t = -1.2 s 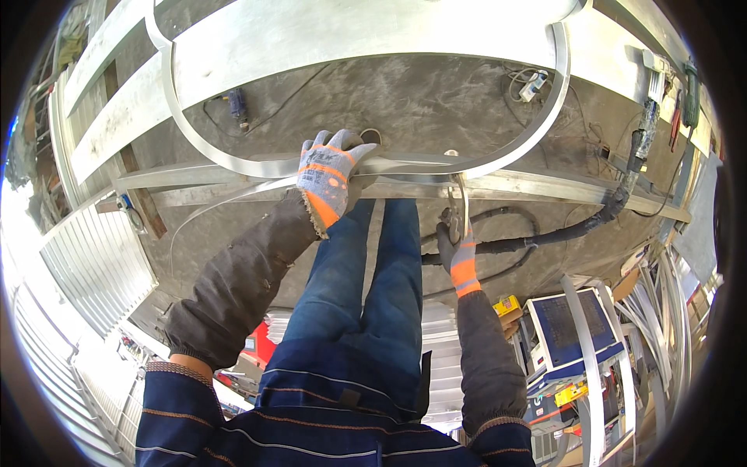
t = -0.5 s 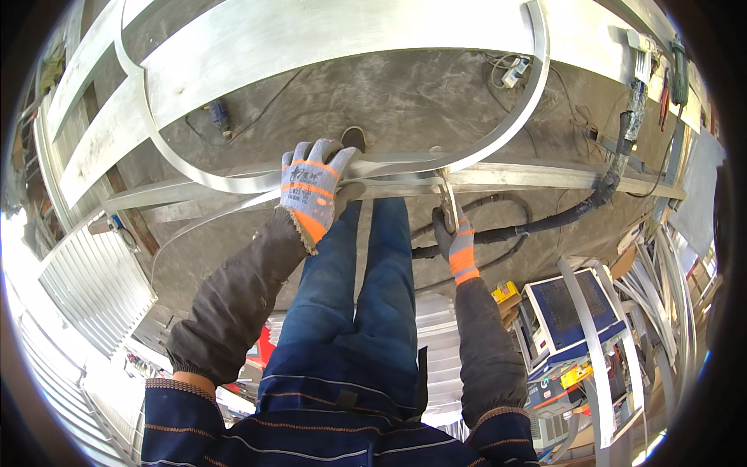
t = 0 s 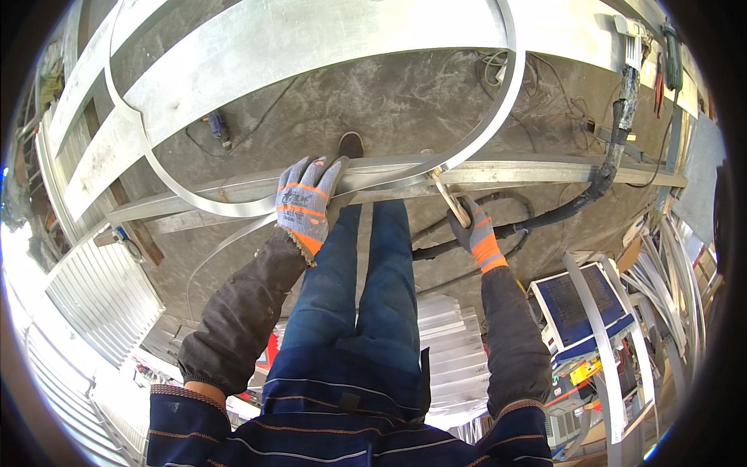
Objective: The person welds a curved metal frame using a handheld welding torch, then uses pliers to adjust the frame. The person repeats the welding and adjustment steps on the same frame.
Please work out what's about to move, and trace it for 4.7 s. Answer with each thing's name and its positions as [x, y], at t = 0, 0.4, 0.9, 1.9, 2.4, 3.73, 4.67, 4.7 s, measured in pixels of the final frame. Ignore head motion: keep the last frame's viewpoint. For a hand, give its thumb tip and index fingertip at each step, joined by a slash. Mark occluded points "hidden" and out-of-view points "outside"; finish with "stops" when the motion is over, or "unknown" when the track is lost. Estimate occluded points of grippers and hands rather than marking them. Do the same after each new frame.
scalloped curved metal frame: [364, 180] [361, 181] [365, 181] [371, 181] [314, 192] stops
metal locking pliers: [451, 198] [450, 199] [451, 199] [450, 200] [462, 218] stops
long thin metal strip: [239, 233] [239, 233] [239, 233] [239, 233] [239, 233] [239, 233] [161, 193] [157, 185]
left hand: [348, 194]/[339, 160] [353, 198]/[336, 159] [350, 204]/[337, 159] [339, 195]/[332, 159] [312, 377]/[306, 356] [324, 387]/[347, 372] [159, 199]/[149, 193] [152, 189]/[140, 184]
right hand: [452, 211]/[456, 201] [454, 213]/[459, 200] [459, 224]/[463, 199] [454, 223]/[470, 190] [460, 347]/[463, 335] outside/[297, 450] [385, 368]/[381, 354] [386, 369]/[381, 354]

